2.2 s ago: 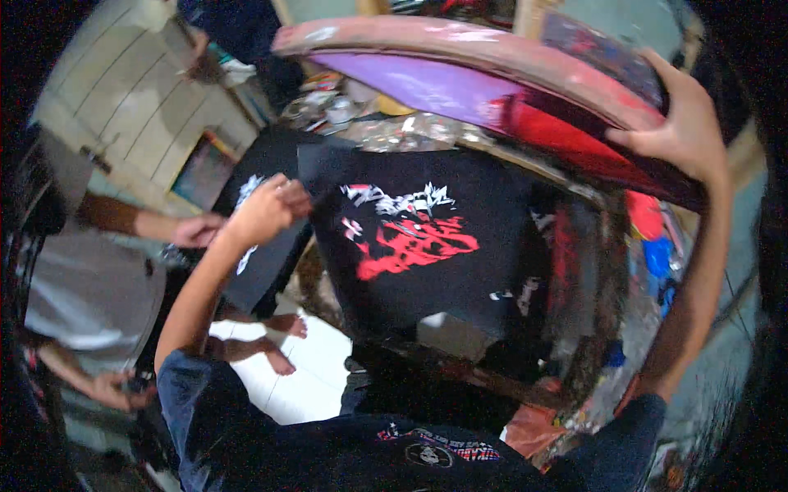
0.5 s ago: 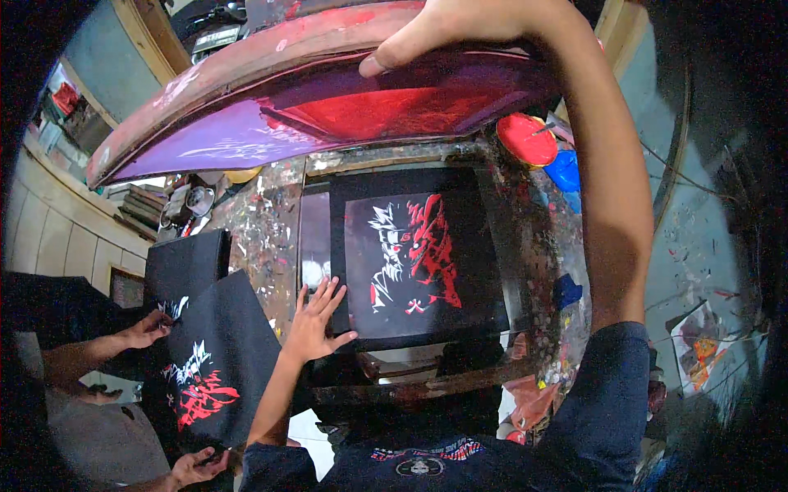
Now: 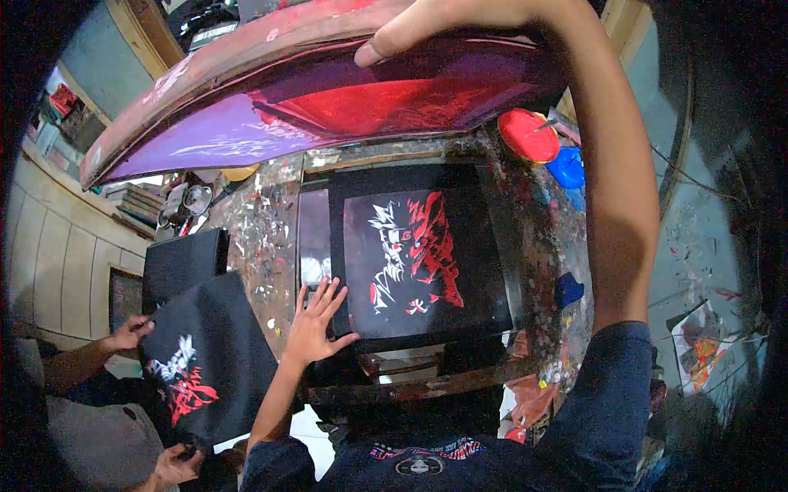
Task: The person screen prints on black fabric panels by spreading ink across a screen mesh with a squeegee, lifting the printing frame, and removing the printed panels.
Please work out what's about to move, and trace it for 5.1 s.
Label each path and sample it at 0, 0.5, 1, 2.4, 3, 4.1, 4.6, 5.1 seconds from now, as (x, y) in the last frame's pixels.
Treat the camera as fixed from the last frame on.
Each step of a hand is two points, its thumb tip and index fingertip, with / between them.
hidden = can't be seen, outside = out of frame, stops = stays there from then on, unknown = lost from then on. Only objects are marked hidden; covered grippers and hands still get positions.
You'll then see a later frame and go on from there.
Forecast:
wooden screen printing frame with purple and red mesh: (320, 98) (319, 99) (322, 100) (323, 93) (313, 123) (311, 109) (337, 184) (367, 267)
ink-stained wooden squeegee: hidden hidden hidden hidden (332, 17) (312, 4) (331, 105) (428, 354)
clear alignment film with red design: (421, 262) (421, 262) (421, 262) (421, 263) (516, 252) (524, 236) (555, 247) (555, 247)
left hand: (358, 337)/(344, 288) (355, 335)/(342, 287) (351, 333)/(340, 285) (361, 286)/(366, 272) (533, 311)/(526, 252) (554, 285)/(545, 249) (472, 347)/(449, 315) (365, 380)/(340, 350)
right hand: (389, 58)/outside (388, 57)/outside (386, 55)/outside (380, 40)/outside (361, 116)/(399, 10) (393, 56)/outside (391, 179)/(392, 81) (434, 377)/(431, 354)

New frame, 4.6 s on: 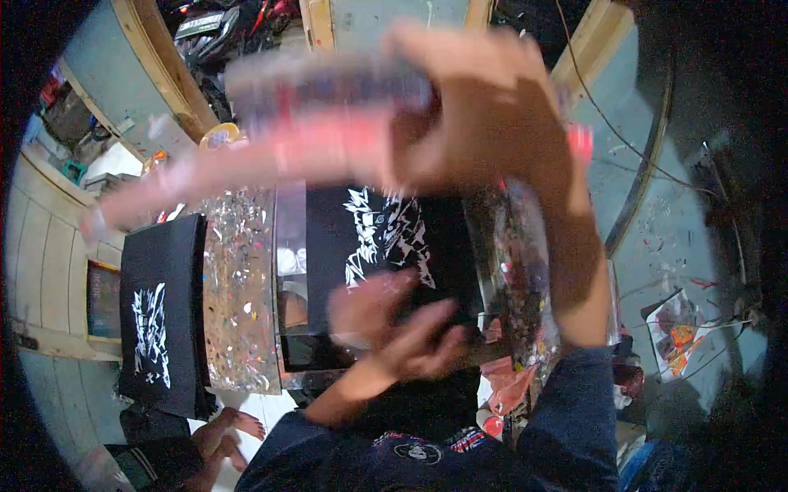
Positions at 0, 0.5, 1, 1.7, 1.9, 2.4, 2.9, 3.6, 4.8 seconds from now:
wooden screen printing frame with purple and red mesh: (332, 154) (350, 250) (348, 247) (350, 250) (348, 249) (346, 251) (347, 254) (302, 174) hidden
ink-stained wooden squeegee: (332, 84) (409, 336) (394, 299) (383, 174) (382, 158) (385, 246) (405, 329) (349, 111) hidden
black printed fabric panel: (384, 244) hidden hidden hidden hidden hidden hidden (387, 252) (186, 301)
left hand: (452, 324)/(431, 289) (347, 364)/(322, 331) (352, 360)/(327, 334) (355, 360)/(330, 341) (355, 360)/(331, 343) (354, 358)/(331, 340) (357, 351)/(329, 338) (402, 333)/(391, 301) (169, 410)/(161, 391)
right hand: (381, 152)/(388, 66) (415, 359)/(412, 335) (417, 309)/(415, 290) (385, 182)/(394, 164) (379, 167)/(392, 145) (401, 254)/(404, 234) (415, 343)/(415, 328) (402, 175)/(410, 76) unknown

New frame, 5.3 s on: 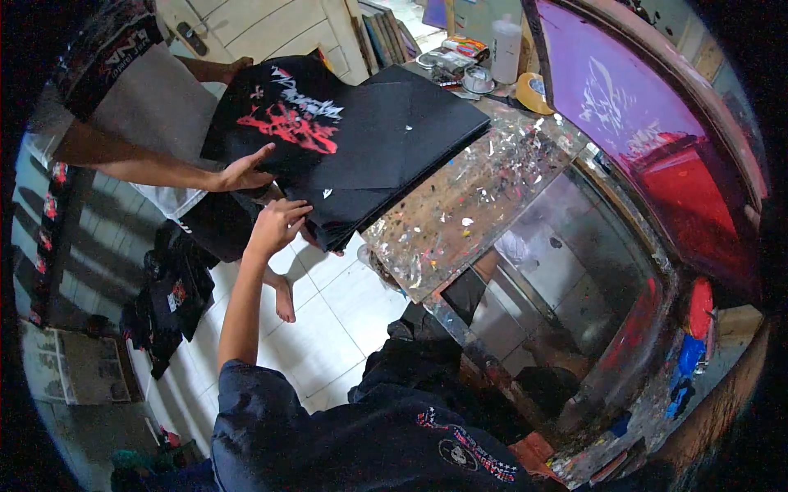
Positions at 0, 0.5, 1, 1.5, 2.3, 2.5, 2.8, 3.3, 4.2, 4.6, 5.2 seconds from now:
wooden screen printing frame with purple and red mesh: hidden (660, 144) (677, 153) (691, 158) (705, 178) (689, 154) (698, 161) (702, 166) (712, 163) (705, 156) (706, 165)
clear alignment film with red design: (628, 332) (628, 332) (628, 332) (628, 332) (628, 332) (631, 342) (598, 302) stops
black printed fabric panel: (400, 148) (368, 147) (394, 169) (553, 271) (581, 304) (582, 296) (582, 296) (580, 291) (566, 285) (566, 292) (582, 293)
left hand: (301, 220)/(306, 207) (317, 211)/(344, 186) (420, 266)/(461, 233) (537, 372)/(569, 368) (552, 420)/(569, 400) (591, 411)/(616, 396) (550, 332)/(568, 319) (518, 293)/(543, 255) (631, 260)/(631, 235) (638, 258)/(623, 234) (509, 278)/(534, 250)

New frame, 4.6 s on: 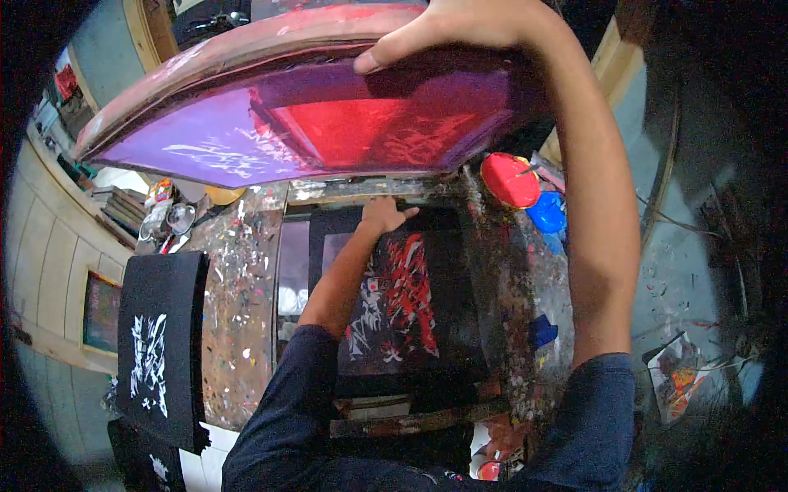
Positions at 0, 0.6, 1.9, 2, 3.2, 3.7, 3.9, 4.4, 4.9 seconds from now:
wooden screen printing frame with purple and red mesh: (308, 108) (306, 122) (304, 122) (304, 122) (312, 129) (310, 132) (310, 130) (309, 126) (307, 123)
left hand: (414, 213)/(387, 208) (317, 354)/(313, 316) (325, 357)/(311, 306) (326, 357)/(311, 306) (321, 367)/(311, 312) unknown
right hand: (373, 67)/(401, 1) (370, 74)/(403, 5) (368, 67)/outside (370, 67)/outside (372, 72)/(394, 13) (361, 77)/(405, 9) (365, 66)/(397, 3) (359, 58)/(401, 5) (362, 59)/(390, 11)

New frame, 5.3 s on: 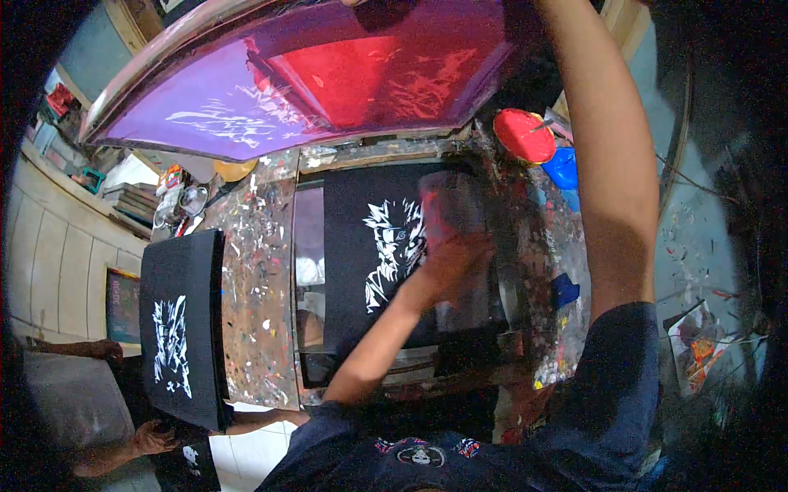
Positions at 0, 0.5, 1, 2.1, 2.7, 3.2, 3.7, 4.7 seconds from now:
wooden screen printing frame with purple and red mesh: (308, 80) (355, 97) (369, 269) (366, 265) stops
ink-stained wooden squeegee: hidden outside (424, 356) (423, 354) (421, 350) (412, 351) (404, 199) (409, 333)
clear alignment film with red design: (458, 234) (542, 248) stops
left hand: (479, 269)/(487, 246) (497, 292)/(469, 225) (355, 379)/(336, 351) (355, 381)/(340, 358) (359, 379)/(342, 357) stops
right hand: (371, 4)/outside (406, 76)/outside (433, 379)/(433, 355) (431, 384)/(431, 353) (433, 378)/(431, 350) (439, 345)/(437, 336) (411, 207)/(419, 193) (434, 328)/(433, 321)

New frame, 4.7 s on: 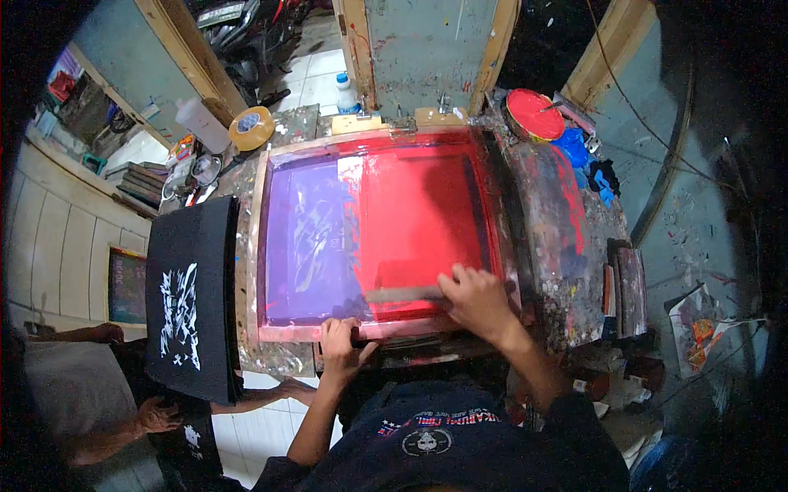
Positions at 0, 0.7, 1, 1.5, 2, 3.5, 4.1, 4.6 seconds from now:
wooden screen printing frame with purple and red mesh: (376, 231) (378, 216) (361, 102) (319, 80) (343, 69) (359, 47) stops
ink-stained wooden squeegee: (425, 294) (427, 270) (399, 30) outside outside hidden hidden hidden
black printed fabric panel: hidden hidden (451, 249) (321, 241) (217, 292) (159, 360) hidden hidden
black printed fabric panel: hidden hidden hidden (447, 254) (447, 254) (434, 220) stops
left hand: (377, 340)/(358, 323) (365, 309)/(328, 285) (428, 306)/(422, 273) (229, 249)/(242, 228) (177, 298)/(178, 281) (354, 287)/(350, 231) stops
right hand: (450, 290)/(449, 282) (443, 285)/(460, 237) (456, 91)/outside (460, 39)/outside (451, 5)/outside (432, 2)/outside (427, 0)/outside outside

